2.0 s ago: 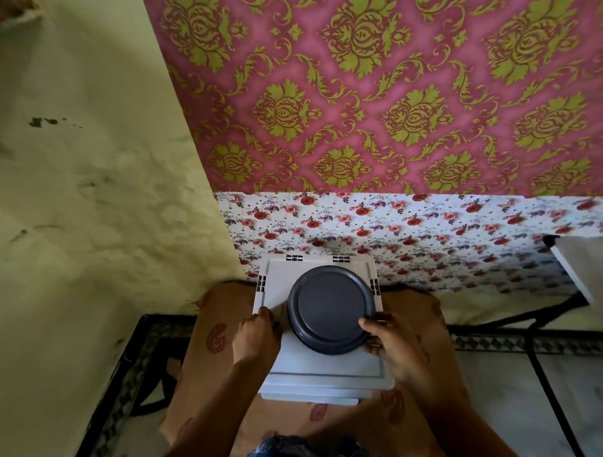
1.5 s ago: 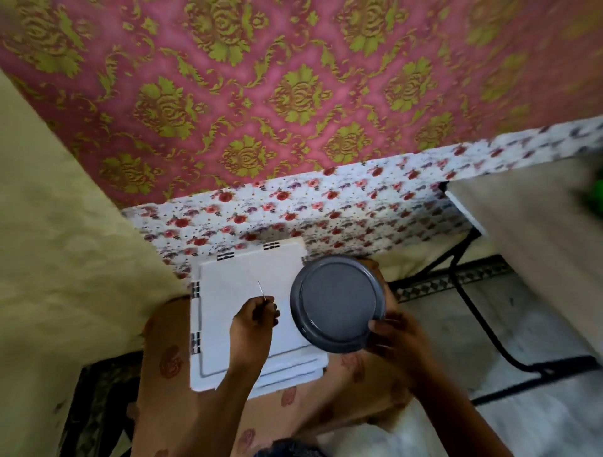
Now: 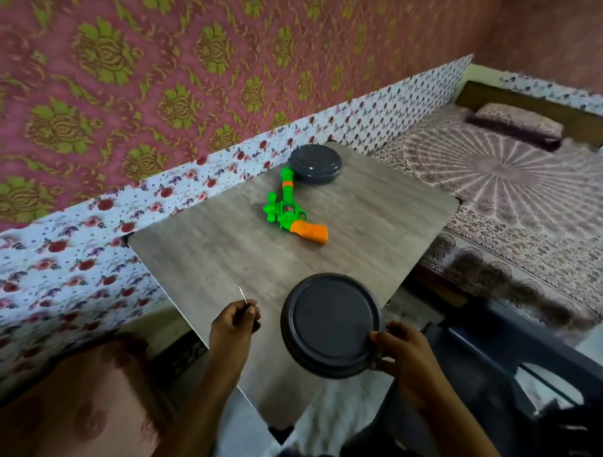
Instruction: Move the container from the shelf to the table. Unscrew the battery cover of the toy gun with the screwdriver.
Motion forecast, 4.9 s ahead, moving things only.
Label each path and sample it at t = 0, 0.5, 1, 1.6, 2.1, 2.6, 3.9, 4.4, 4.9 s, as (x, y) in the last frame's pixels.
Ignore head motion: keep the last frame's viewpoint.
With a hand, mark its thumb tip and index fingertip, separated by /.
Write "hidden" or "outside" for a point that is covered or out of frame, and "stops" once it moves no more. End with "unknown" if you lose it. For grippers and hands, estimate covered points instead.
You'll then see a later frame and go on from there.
round dark grey lidded container: (331, 324) (301, 243) (340, 202) (384, 188) (373, 192) stops
small black screwdriver: (248, 306) (231, 260) (307, 223) (356, 210) (336, 215) (287, 233) (311, 226) (321, 229) (319, 213)
left hand: (250, 307)/(257, 304) (238, 263)/(243, 257) (311, 225)/(314, 220) (359, 212)/(361, 208) (338, 217)/(343, 213) (292, 235)/(295, 232) (311, 229)/(313, 225) (319, 232)/(323, 226) (319, 230)/(294, 234)
right hand: (369, 337)/(369, 331) (331, 246)/(334, 241) (365, 196)/(368, 192) (403, 189)/(405, 187) (395, 174)/(396, 166) (324, 205)/(324, 211) (322, 211)/(323, 218) (325, 218)/(328, 227) (322, 209)/(321, 211)

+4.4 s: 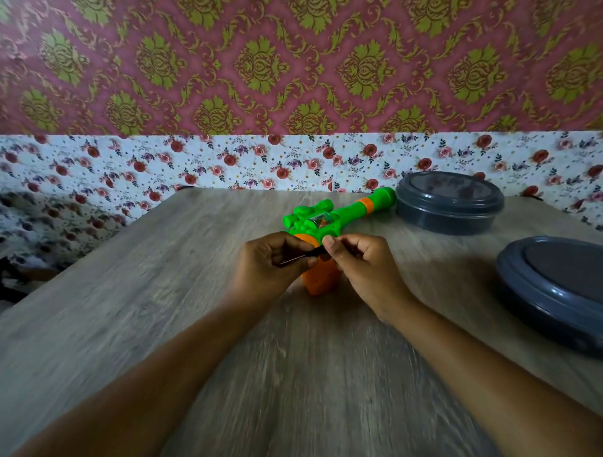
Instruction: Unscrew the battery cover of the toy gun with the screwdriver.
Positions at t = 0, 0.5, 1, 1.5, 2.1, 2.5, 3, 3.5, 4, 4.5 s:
small black screwdriver: (305, 254) (348, 242) (339, 248) (330, 245) (326, 227) (314, 230) (321, 244) (317, 252) (307, 249) (320, 249)
green and orange toy gun: (321, 225) (321, 225) (317, 224) (313, 219) (313, 214) (306, 204) (314, 204) (312, 205) (313, 205) (318, 204)
orange battery cover: (322, 271) (322, 271) (320, 260) (312, 258) (301, 257) (296, 250) (301, 256) (301, 256) (302, 255) (307, 257)
left hand: (310, 264)/(312, 249) (312, 261)/(292, 255) (331, 268)/(312, 272) (336, 271)/(303, 257) (266, 228)/(302, 242) (265, 227)/(303, 239) (274, 228)/(301, 236) (273, 229)/(304, 239) (273, 231)/(302, 237) (282, 236)/(302, 239)
right hand: (323, 235)/(321, 257) (362, 238)/(352, 239) (349, 250)/(339, 241) (341, 246)/(332, 237) (342, 215)/(330, 218) (325, 218)/(312, 222) (310, 246)/(310, 243) (307, 252)/(306, 250) (302, 233)/(319, 257) (311, 240)/(319, 256)

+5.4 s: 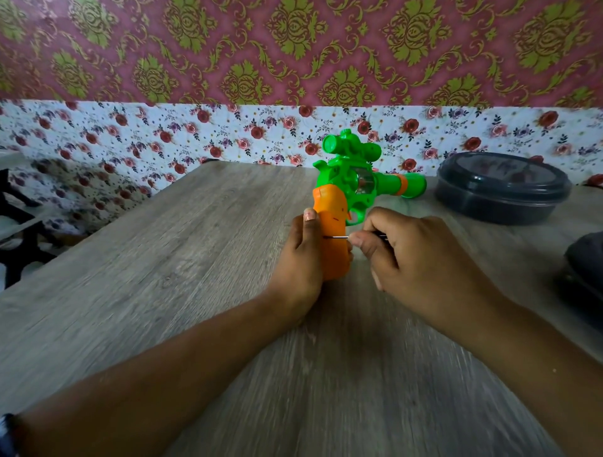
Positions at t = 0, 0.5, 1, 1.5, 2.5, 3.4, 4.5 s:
left hand: (311, 206)/(333, 218) (315, 211)/(334, 218) (319, 201)/(335, 215) (314, 208)/(333, 219) (306, 205)/(328, 216) (315, 209)/(337, 220) (325, 202)/(339, 217)
right hand: (348, 226)/(366, 246) (349, 229)/(371, 236) (349, 232)/(361, 232) (352, 232)/(364, 232) (346, 236)/(354, 238) (354, 221)/(368, 236) (344, 238)/(345, 241)

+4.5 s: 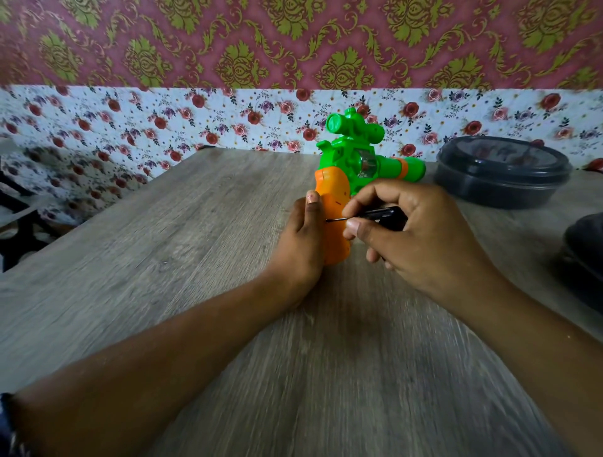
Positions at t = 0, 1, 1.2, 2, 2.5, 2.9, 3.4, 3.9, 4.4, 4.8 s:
small black screwdriver: (364, 216) (365, 215) (366, 219) (378, 193) (353, 213) (349, 217) (436, 226) (454, 230) (436, 197) (372, 223)
green and orange toy gun: (351, 163) (352, 163) (352, 164) (345, 164) (355, 167) (357, 166) (346, 169) (335, 179) (336, 180) (345, 175)
orange battery cover: (337, 222) (338, 222) (339, 223) (336, 220) (344, 226) (345, 227) (343, 230) (342, 228) (334, 230) (346, 237)
tiny dark screw: hidden (327, 222) (328, 222) hidden hidden hidden hidden hidden (432, 253) (432, 253)
left hand: (323, 182)/(338, 200) (325, 178)/(339, 203) (316, 186)/(335, 202) (304, 189)/(333, 204) (308, 185)/(364, 209) (322, 178)/(362, 206) (327, 196)/(341, 205) (332, 199)/(333, 205) (360, 231)/(333, 213) (343, 189)/(350, 202)
right hand: (342, 219)/(344, 221) (352, 220)/(352, 222) (363, 225)/(351, 230) (363, 196)/(353, 195) (338, 223)/(336, 219) (334, 222)/(331, 224) (424, 242)/(433, 246) (438, 245)/(446, 244) (410, 208)/(404, 214) (337, 225)/(351, 244)

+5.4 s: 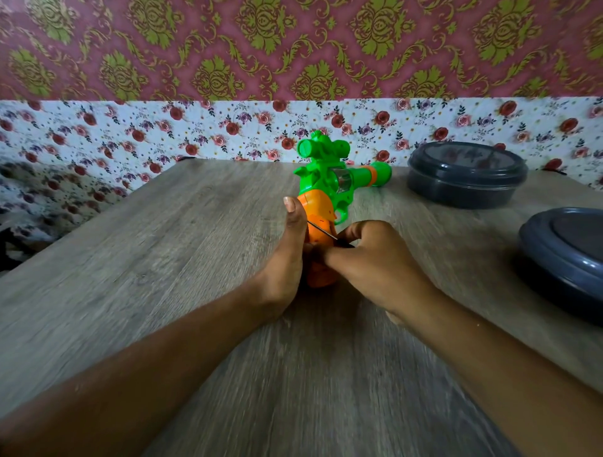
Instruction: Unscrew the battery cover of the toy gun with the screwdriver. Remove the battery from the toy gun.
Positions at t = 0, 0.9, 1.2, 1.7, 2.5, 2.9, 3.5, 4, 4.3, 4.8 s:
small black screwdriver: (334, 237) (442, 221) (414, 198) (367, 146) (337, 197) (329, 200) (336, 200) (329, 205) (337, 199) (344, 198)
green and orange toy gun: (328, 183) (319, 184) (318, 181) (314, 181) (312, 181) (313, 181) (314, 181) (308, 183) (316, 181) (323, 180)
orange battery cover: (322, 241) (423, 244) stops
black and white AA battery: hidden (324, 240) (319, 237) (319, 239) (313, 235) (313, 237) (312, 236) (308, 233) (313, 236) (317, 239)
left hand: (294, 199)/(357, 230) (297, 200)/(322, 201) (300, 205)/(313, 199) (299, 207)/(311, 192) (290, 206)/(308, 197) (293, 206)/(310, 195) (291, 205)/(307, 196) (287, 204)/(307, 199) (293, 205)/(307, 196) (302, 206)/(312, 190)
right hand: (300, 244)/(317, 259) (409, 212)/(441, 238) (394, 194)/(412, 200) (361, 137)/(358, 140) (329, 194)/(328, 195) (317, 197)/(315, 203) (328, 198)/(325, 199) (319, 205)/(314, 203) (328, 195)/(328, 196) (343, 184)/(341, 189)

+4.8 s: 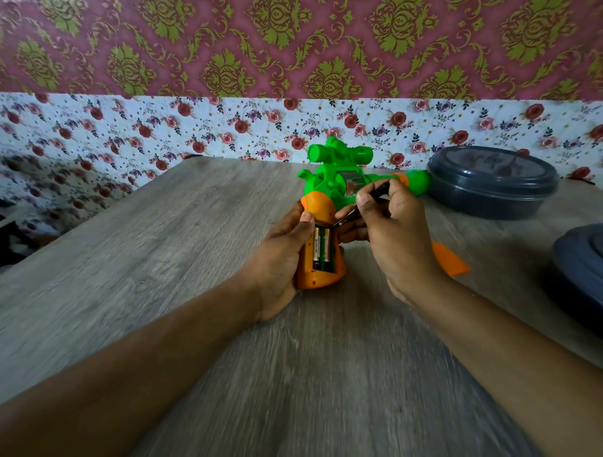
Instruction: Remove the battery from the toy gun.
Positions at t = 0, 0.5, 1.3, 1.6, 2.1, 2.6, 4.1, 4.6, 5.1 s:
small black screwdriver: (361, 205) (361, 200) (342, 203) (347, 196) (360, 201) (364, 198) (446, 226) (484, 225) (485, 245)
black and white AA battery: (329, 249) (330, 249) (329, 248) (328, 247) (330, 249) (332, 248) (433, 264) (452, 265) (459, 279)
right hand: (359, 190)/(358, 196) (359, 185)/(356, 192) (330, 197)/(328, 202) (335, 187)/(334, 198) (359, 181)/(358, 190) (366, 177)/(361, 187) (421, 246)/(423, 239) (456, 249)/(467, 253) (465, 271)/(476, 267)

